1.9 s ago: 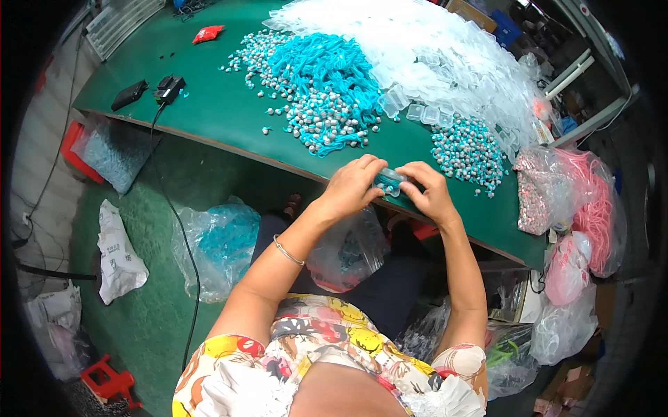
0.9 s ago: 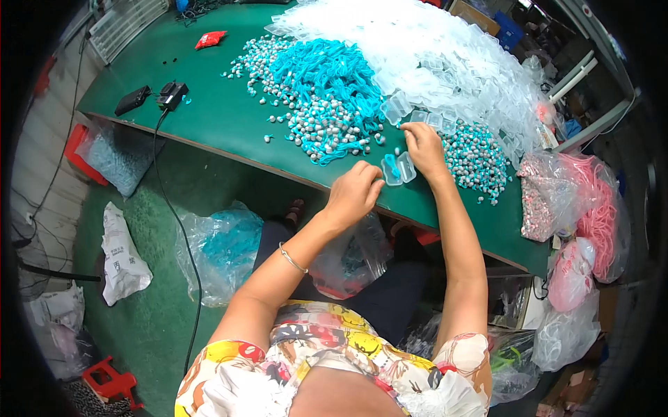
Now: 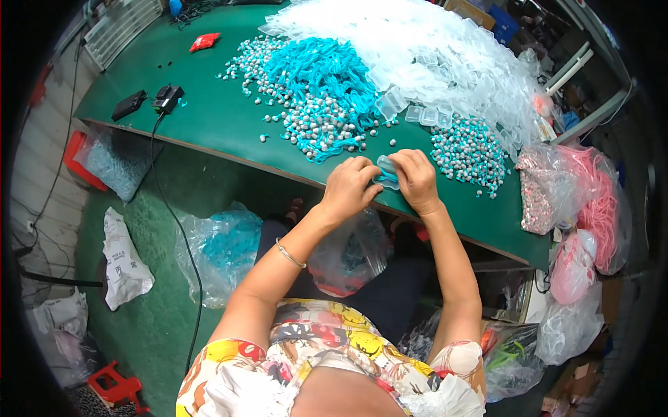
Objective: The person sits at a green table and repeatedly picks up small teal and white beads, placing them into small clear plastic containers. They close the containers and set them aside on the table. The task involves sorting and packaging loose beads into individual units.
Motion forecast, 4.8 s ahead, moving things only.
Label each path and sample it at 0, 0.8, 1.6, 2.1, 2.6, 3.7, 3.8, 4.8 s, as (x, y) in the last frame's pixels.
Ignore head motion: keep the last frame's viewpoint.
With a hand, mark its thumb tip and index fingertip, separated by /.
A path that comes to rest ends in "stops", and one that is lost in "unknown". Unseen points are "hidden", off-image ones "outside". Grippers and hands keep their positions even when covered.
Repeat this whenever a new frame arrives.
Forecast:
clear plastic hinged case: (391, 103) (391, 103) (391, 103) (391, 103) (391, 103) (391, 103) (391, 103) (400, 118)
left hand: (377, 189)/(377, 169) (381, 191)/(384, 152) (375, 152)/(376, 146) (374, 172)/(374, 170) (381, 181)/(379, 176) (381, 187)/(378, 172) (382, 187)/(378, 173) (359, 265)/(360, 256)
right hand: (397, 165)/(394, 156) (393, 144)/(393, 136) (408, 125)/(406, 120) (411, 144)/(413, 141) (393, 183)/(396, 181) (391, 188)/(391, 170) (391, 186)/(391, 170) (401, 132)/(405, 133)

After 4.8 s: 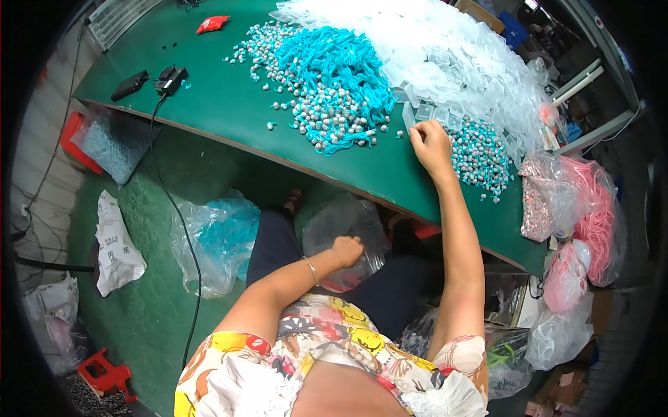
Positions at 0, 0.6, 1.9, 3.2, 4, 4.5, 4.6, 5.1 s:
clear plastic hinged case: (410, 116) (402, 173) (399, 172) (392, 168) (395, 179) (392, 171) stops
bundled teal cord: hidden hidden hidden hidden hidden (400, 146) (397, 165) (388, 180)
left hand: (356, 261)/(357, 251) (380, 147)/(383, 140) (369, 164)/(372, 160) (390, 190)/(386, 166) (389, 191)/(384, 173) stops
right hand: (410, 130)/(413, 131) (413, 163)/(417, 161) (414, 176)/(417, 169) (393, 151)/(393, 147) (366, 136)/(362, 130) (408, 157)/(408, 147) (409, 173)/(409, 164) (405, 182)/(399, 175)

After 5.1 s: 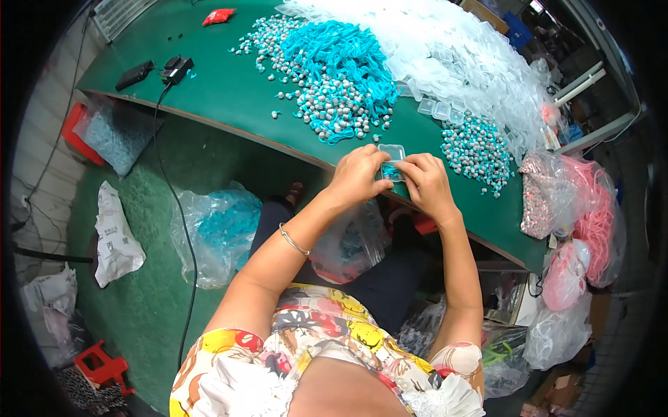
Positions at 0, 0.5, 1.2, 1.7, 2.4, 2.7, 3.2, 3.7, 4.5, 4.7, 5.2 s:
clear plastic hinged case: (392, 163) (409, 162) hidden hidden hidden hidden hidden hidden hidden hidden (372, 214)
bundled teal cord: (389, 170) (409, 167) hidden hidden hidden hidden hidden hidden hidden hidden hidden
left hand: (388, 185)/(388, 159) (395, 179)/(393, 165) (408, 146)/(400, 144) (409, 161)/(402, 151) (406, 161)/(399, 149) (406, 159)/(401, 148) (407, 160)/(403, 149) (411, 162)/(411, 143) (408, 145)/(400, 138) (408, 156)/(398, 150) (366, 217)/(362, 212)
right hand: (406, 172)/(400, 165) (413, 147)/(406, 136) unknown

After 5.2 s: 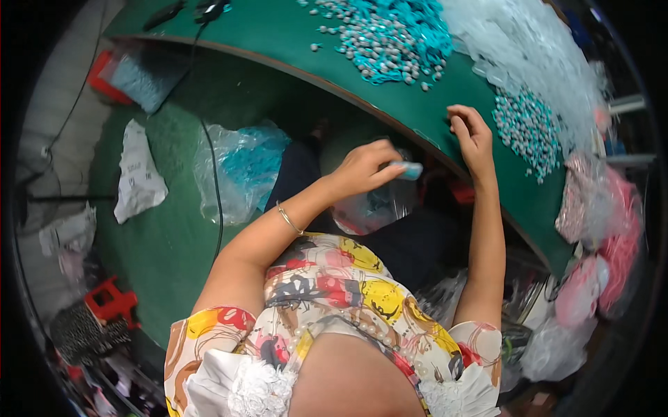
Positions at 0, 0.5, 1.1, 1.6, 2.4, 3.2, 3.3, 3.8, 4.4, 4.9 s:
clear plastic hinged case: hidden (488, 70) (482, 68) (473, 107) (451, 124) stops
left hand: (402, 172)/(398, 166) (364, 219)/(360, 210) (391, 131)/(393, 125) (394, 90)/(398, 81) (431, 108)/(433, 104) (441, 132)/(441, 126) (441, 134)/(441, 126) (442, 140)/(443, 127) stops
right hand: (454, 117)/(450, 109) (445, 129)/(446, 119) (490, 76)/(489, 68) (480, 111)/(486, 101) (494, 120)/(497, 115) (453, 135)/(457, 135) (453, 133)/(457, 134) (458, 133)/(459, 130) (479, 111)/(483, 107) (401, 88)/(403, 81)

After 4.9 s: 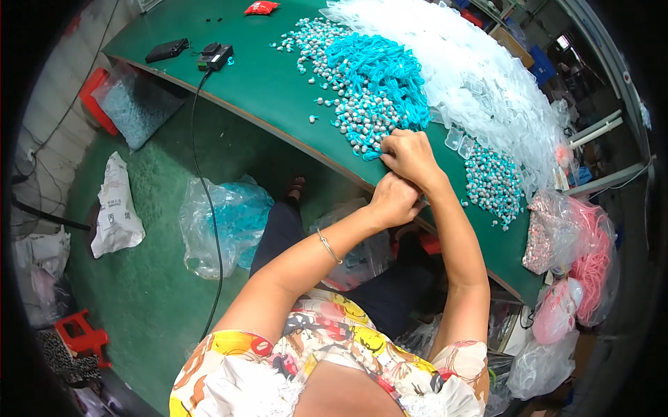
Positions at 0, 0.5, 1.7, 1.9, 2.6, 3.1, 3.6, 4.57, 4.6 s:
bundled teal cord: (372, 155) (396, 152) (431, 193) (429, 192) (428, 195) (429, 193) (429, 193) hidden hidden
left hand: (421, 204)/(422, 191) (421, 204)/(422, 193) (418, 200)/(423, 187) (420, 199)/(424, 184) (418, 201)/(423, 187) (421, 198)/(430, 176) (420, 200)/(429, 177) (422, 199)/(425, 187) (422, 200)/(424, 189)
right hand: (384, 157)/(387, 151) (406, 154)/(406, 145) (441, 181)/(442, 170) (437, 184)/(443, 173) (442, 195)/(443, 188) (449, 204)/(450, 194) (434, 214)/(437, 199) (429, 205)/(434, 191) (428, 206)/(432, 193)

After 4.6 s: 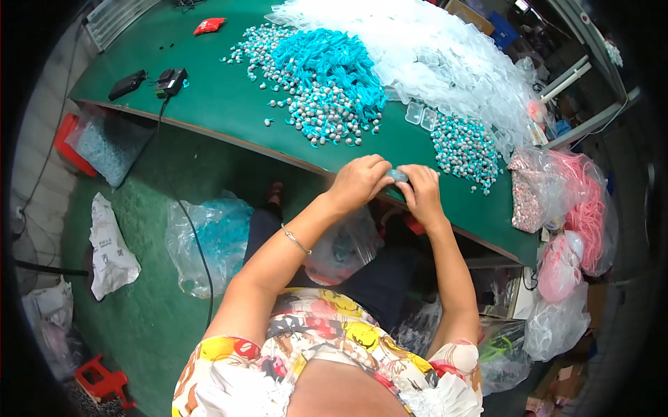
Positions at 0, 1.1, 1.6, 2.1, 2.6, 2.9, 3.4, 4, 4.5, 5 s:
clear plastic hinged case: (422, 116) (395, 151) (396, 157) (396, 157) (388, 153) (385, 149) (389, 156) stops
bundled teal cord: hidden hidden hidden hidden hidden hidden hidden (385, 105) (409, 140) (398, 143)
teal and white bead: (436, 173) (436, 173) (434, 173) (411, 165) (394, 163) hidden hidden hidden hidden hidden
left hand: (391, 179)/(390, 167) (378, 215)/(379, 210) (375, 131)/(376, 129) (378, 159)/(378, 154) (389, 167)/(386, 162) (390, 166)/(385, 160) (386, 175)/(385, 158) stops
right hand: (399, 184)/(400, 170) (391, 160)/(391, 152) (436, 174)/(439, 168) (414, 167)/(415, 161) (396, 168)/(400, 165) (394, 162)/(396, 159) (407, 155)/(404, 150) (386, 111)/(390, 101) (422, 142)/(422, 139) (401, 151)/(406, 147)

